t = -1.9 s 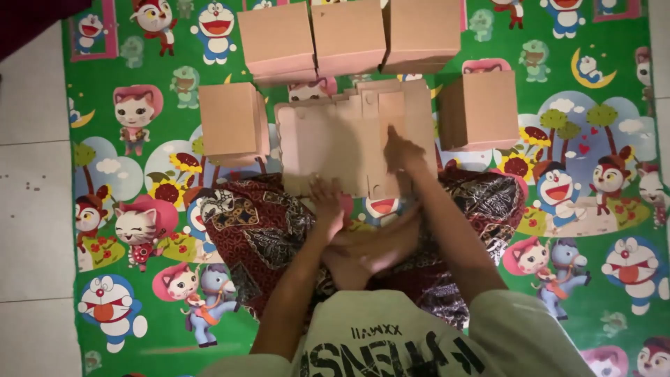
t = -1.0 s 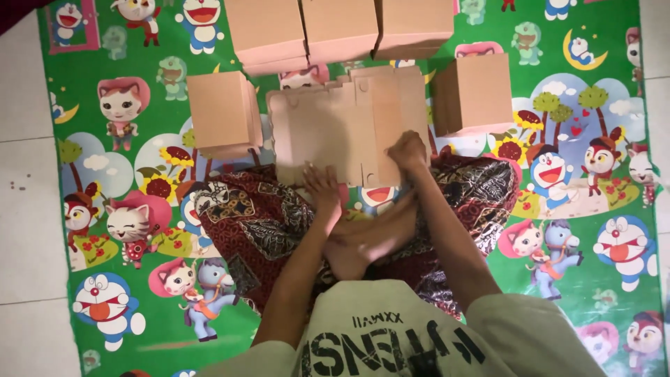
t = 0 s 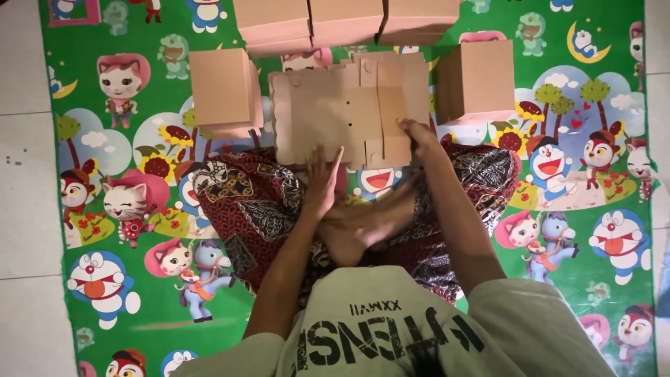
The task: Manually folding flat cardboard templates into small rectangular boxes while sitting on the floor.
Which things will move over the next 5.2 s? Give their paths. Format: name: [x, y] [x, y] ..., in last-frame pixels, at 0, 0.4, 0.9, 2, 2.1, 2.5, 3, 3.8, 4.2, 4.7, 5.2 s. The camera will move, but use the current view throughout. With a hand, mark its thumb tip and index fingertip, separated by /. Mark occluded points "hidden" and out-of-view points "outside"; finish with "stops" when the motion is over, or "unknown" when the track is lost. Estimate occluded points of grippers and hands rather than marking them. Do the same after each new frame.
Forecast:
flat brown cardboard box template: [356, 117] [358, 115] [355, 117] [353, 117] [355, 116] [355, 120] [370, 118] [362, 131] [357, 133] [362, 120] [356, 113]
left hand: [342, 197]/[340, 147] [369, 169]/[381, 144] [367, 168]/[373, 142] [372, 171]/[370, 153] [370, 165]/[372, 152] [378, 171]/[375, 146] [341, 153]/[341, 141] [329, 158]/[326, 130] [331, 169]/[324, 158] [330, 157]/[316, 129] [306, 155]/[276, 136]
right hand: [395, 120]/[406, 124] [395, 120]/[405, 127] [394, 121]/[406, 125] [393, 128]/[406, 125] [393, 129]/[403, 126] [391, 133]/[397, 132] [331, 153]/[347, 123] [356, 158]/[348, 139] [321, 110]/[319, 93] [320, 154]/[322, 128] [327, 157]/[323, 126]

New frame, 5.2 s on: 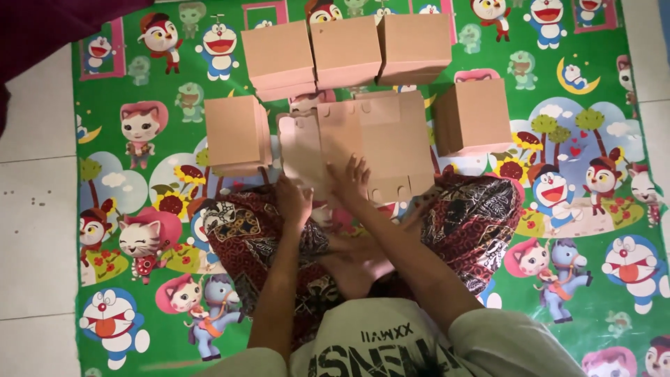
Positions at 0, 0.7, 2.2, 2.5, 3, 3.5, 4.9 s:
flat brown cardboard box template: [360, 150] [361, 149] [360, 161] [365, 162] stops
left hand: [312, 190]/[283, 174] [308, 181]/[306, 146] [308, 200]/[303, 187] [316, 204]/[310, 182] [309, 189]/[292, 177] [341, 179]/[332, 160] [357, 202]/[354, 179]
right hand: [333, 192]/[329, 162] [335, 190]/[328, 160] [322, 198]/[315, 182] [329, 182]/[332, 150] [395, 179]/[390, 161] [394, 182]/[392, 163] [395, 179]/[385, 166]

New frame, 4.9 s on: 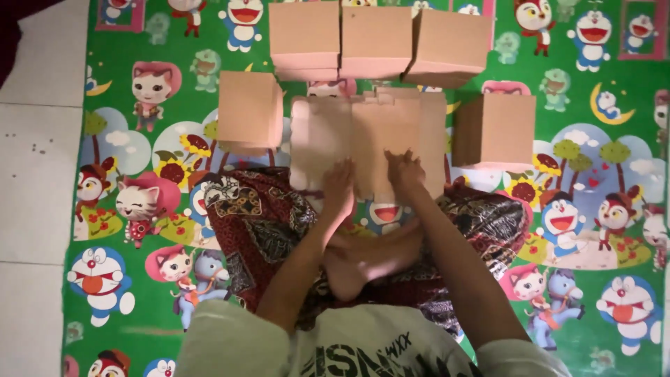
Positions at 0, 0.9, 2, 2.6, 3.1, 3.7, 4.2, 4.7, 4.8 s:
left hand: [355, 186]/[355, 163] [357, 215]/[349, 185] [358, 203]/[346, 183] [378, 177]/[356, 155] [324, 177]/[328, 173] [356, 170]/[356, 169] [377, 178]/[374, 158] [371, 169]/[362, 149] [368, 172]/[369, 158]
right hand: [396, 168]/[388, 154] [398, 170]/[391, 145] [396, 166]/[390, 146] [390, 176]/[393, 147] [396, 165]/[409, 139] [437, 168]/[437, 155] [433, 158]/[437, 157] [392, 180]/[395, 169] [392, 178]/[392, 167]

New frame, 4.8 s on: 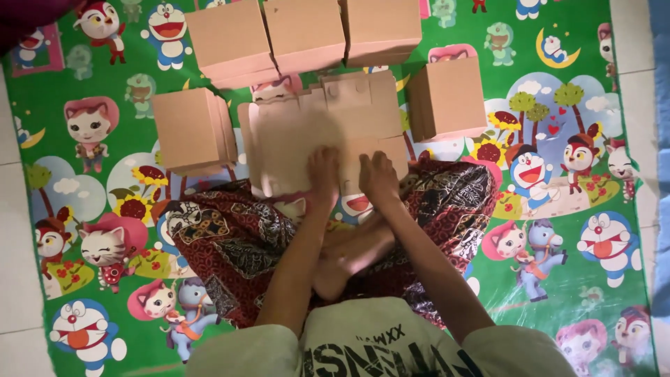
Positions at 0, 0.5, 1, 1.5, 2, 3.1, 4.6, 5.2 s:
left hand: [340, 167]/[337, 153] [349, 195]/[338, 169] [356, 199]/[338, 166] [350, 196]/[340, 168] [352, 199]/[343, 170] [276, 184]/[270, 183] [270, 187]/[263, 179] [282, 187]/[265, 179]
right hand: [364, 169]/[362, 157] [359, 174]/[354, 161] [356, 176]/[345, 161] [359, 175]/[342, 163] [370, 199]/[347, 167] [314, 185]/[314, 171] [297, 191]/[310, 163] [284, 189]/[307, 165]

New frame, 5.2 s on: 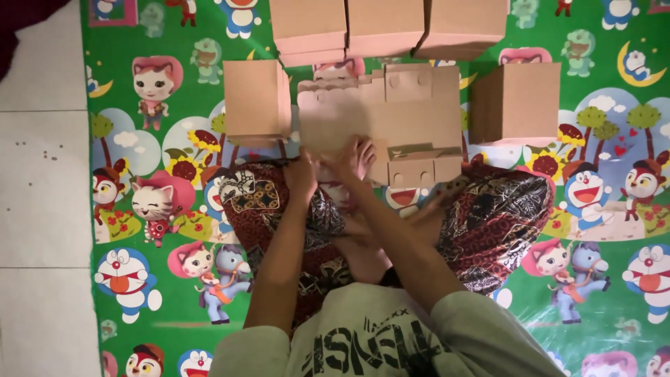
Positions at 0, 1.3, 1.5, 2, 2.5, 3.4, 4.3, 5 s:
left hand: [318, 162]/[303, 152] [400, 104]/[401, 84] [400, 115]/[403, 79] [401, 130]/[401, 91] [398, 148]/[402, 109] [393, 112]/[407, 84] [402, 135]/[397, 110] [381, 117]/[375, 77]
right hand: [323, 164]/[350, 143] [426, 132]/[437, 82] [427, 127]/[438, 89] [426, 127]/[422, 89] [425, 136]/[421, 110] [421, 133]/[429, 105] [411, 132]/[403, 104] [422, 153]/[406, 110]

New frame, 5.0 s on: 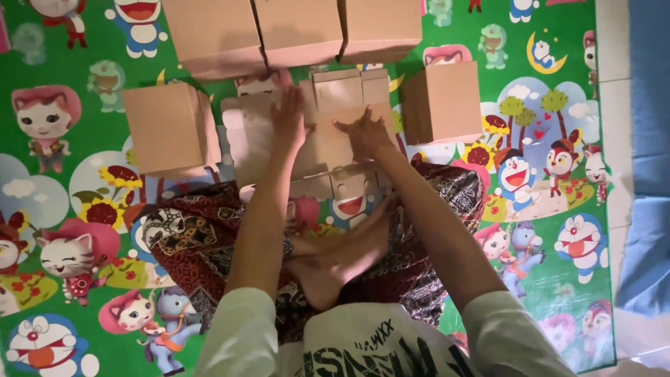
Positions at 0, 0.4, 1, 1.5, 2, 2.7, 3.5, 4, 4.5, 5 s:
left hand: [315, 128]/[301, 90] [312, 128]/[300, 92] [299, 124]/[293, 100] [295, 108]/[287, 79] [308, 148]/[304, 116] [301, 148]/[294, 111] [277, 145]/[261, 108] [271, 140]/[258, 98] [274, 144]/[261, 118] [285, 154]/[260, 127]
right hand: [358, 162]/[336, 121] [355, 159]/[334, 117] [354, 158]/[334, 115] [356, 154]/[334, 115] [357, 153]/[331, 112] [330, 142]/[317, 116] [329, 149]/[313, 117] [330, 151]/[313, 117] [330, 157]/[312, 118] [327, 161]/[309, 121]

